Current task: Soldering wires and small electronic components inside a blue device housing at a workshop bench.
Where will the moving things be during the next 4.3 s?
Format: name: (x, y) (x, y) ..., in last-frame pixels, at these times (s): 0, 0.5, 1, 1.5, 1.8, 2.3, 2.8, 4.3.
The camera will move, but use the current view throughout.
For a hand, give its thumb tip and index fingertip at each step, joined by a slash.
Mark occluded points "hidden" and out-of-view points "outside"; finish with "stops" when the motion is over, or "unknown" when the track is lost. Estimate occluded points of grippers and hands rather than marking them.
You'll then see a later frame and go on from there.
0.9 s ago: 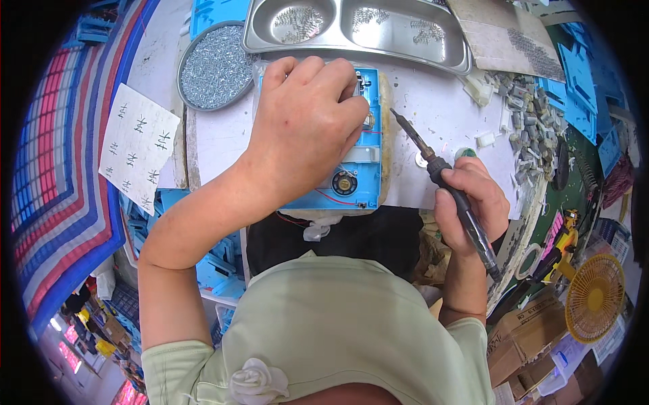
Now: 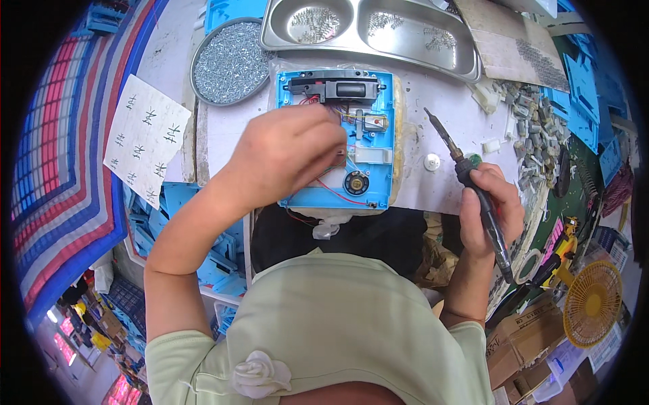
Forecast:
black soldering iron: (471, 180) (466, 173) (418, 111) (388, 82) (380, 74) (381, 95) (429, 167) (408, 161)
thin red wire: (311, 100) (296, 107) (342, 93) (342, 96) (343, 99) (339, 102) (339, 105) (330, 112)
left hand: (330, 146)/(340, 137) (279, 116)/(277, 108) (342, 102)/(341, 91) (334, 102)/(333, 94) (336, 107)/(342, 106) (325, 115)/(321, 111) stops
right hand: (461, 187)/(478, 172) (457, 183)/(474, 166) (392, 142)/(415, 96) (359, 102)/(368, 52) (351, 100)/(362, 43) (350, 113)/(358, 67) (415, 176)/(434, 160) (401, 168)/(404, 154)

